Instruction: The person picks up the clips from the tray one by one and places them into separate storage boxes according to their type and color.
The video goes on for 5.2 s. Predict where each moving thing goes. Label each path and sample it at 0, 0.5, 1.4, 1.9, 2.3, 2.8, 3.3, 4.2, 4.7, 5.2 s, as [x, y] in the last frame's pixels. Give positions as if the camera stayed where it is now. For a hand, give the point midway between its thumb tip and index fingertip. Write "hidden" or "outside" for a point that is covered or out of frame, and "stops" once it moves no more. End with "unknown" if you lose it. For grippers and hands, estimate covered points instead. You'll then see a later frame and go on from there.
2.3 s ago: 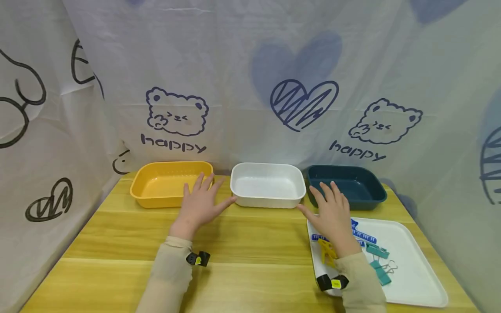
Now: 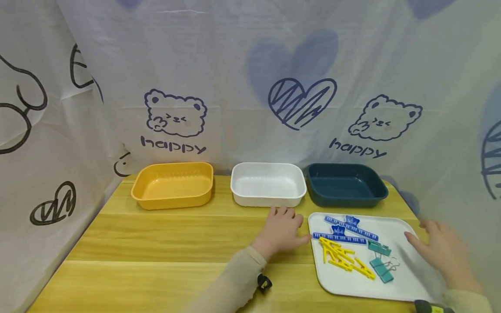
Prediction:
white rectangular tray: [377, 257] [377, 257] [369, 257] [352, 255] [333, 252] [308, 250] [288, 250] [267, 249] stops
left hand: [300, 226] [308, 232] [302, 236] [285, 235] [269, 233] [248, 233] [229, 233] [210, 235] [210, 229] [205, 211]
right hand: [405, 227] [410, 246] [406, 248] [387, 245] [371, 242] [348, 240] [331, 240] [315, 242] [314, 242] [312, 233]

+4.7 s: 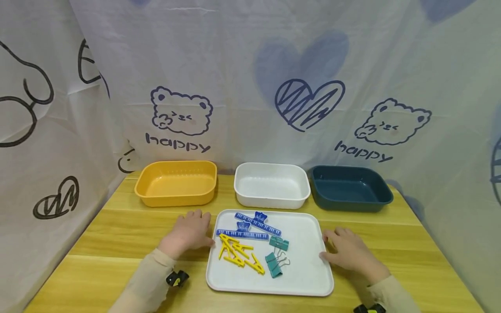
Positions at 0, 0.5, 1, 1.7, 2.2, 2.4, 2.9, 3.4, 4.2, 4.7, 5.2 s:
yellow storage box: [176, 183] [176, 183] [176, 183] [176, 183] [176, 183] [176, 183] [179, 183] [185, 185] [194, 184] [196, 184] [199, 184]
left hand: [212, 229] [208, 211] [184, 183] [164, 173] [157, 181] [155, 183] [155, 184] [159, 184] [168, 183] unknown
right hand: [317, 245] [315, 237] [305, 227] [276, 226] [253, 233] [246, 236] [235, 241] [234, 241] [234, 242] [236, 240] [239, 238]

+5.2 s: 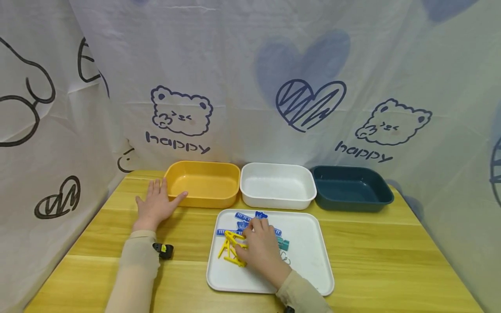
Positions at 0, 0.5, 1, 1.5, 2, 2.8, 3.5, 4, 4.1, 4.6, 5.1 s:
yellow clothespin: [235, 238] [233, 230] [225, 213] [222, 198] [220, 186] [218, 176] [218, 177] [218, 179] stops
right hand: [239, 237] [237, 229] [231, 215] [228, 200] [226, 188] [222, 180] [221, 178] [222, 180] stops

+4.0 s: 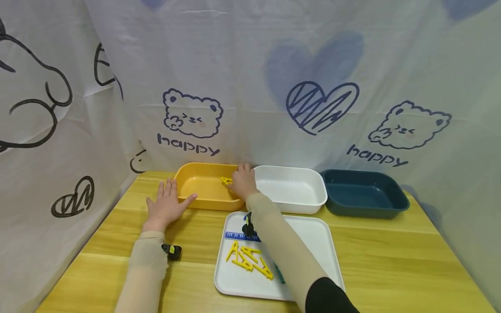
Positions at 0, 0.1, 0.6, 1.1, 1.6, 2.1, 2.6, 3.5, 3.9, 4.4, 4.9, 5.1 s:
right hand: [231, 182] [231, 182] [233, 184] [233, 184] [230, 184] [231, 182] [232, 180] [241, 191] [246, 201] [252, 217] [259, 237] [262, 244]

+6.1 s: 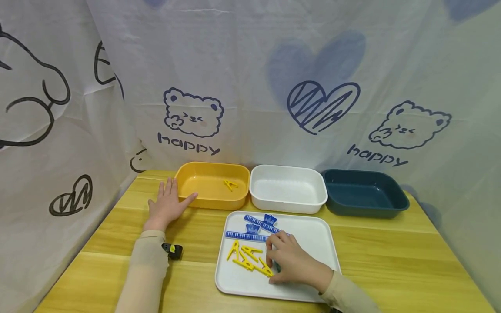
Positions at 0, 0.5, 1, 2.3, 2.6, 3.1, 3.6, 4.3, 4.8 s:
yellow clothespin: [265, 269] [264, 265] [267, 257] [256, 230] [248, 222] [239, 206] [234, 193] [230, 184] [228, 186]
right hand: [268, 270] [269, 264] [272, 257] [259, 230] [252, 223] [243, 209] [238, 195] [233, 186] [233, 189]

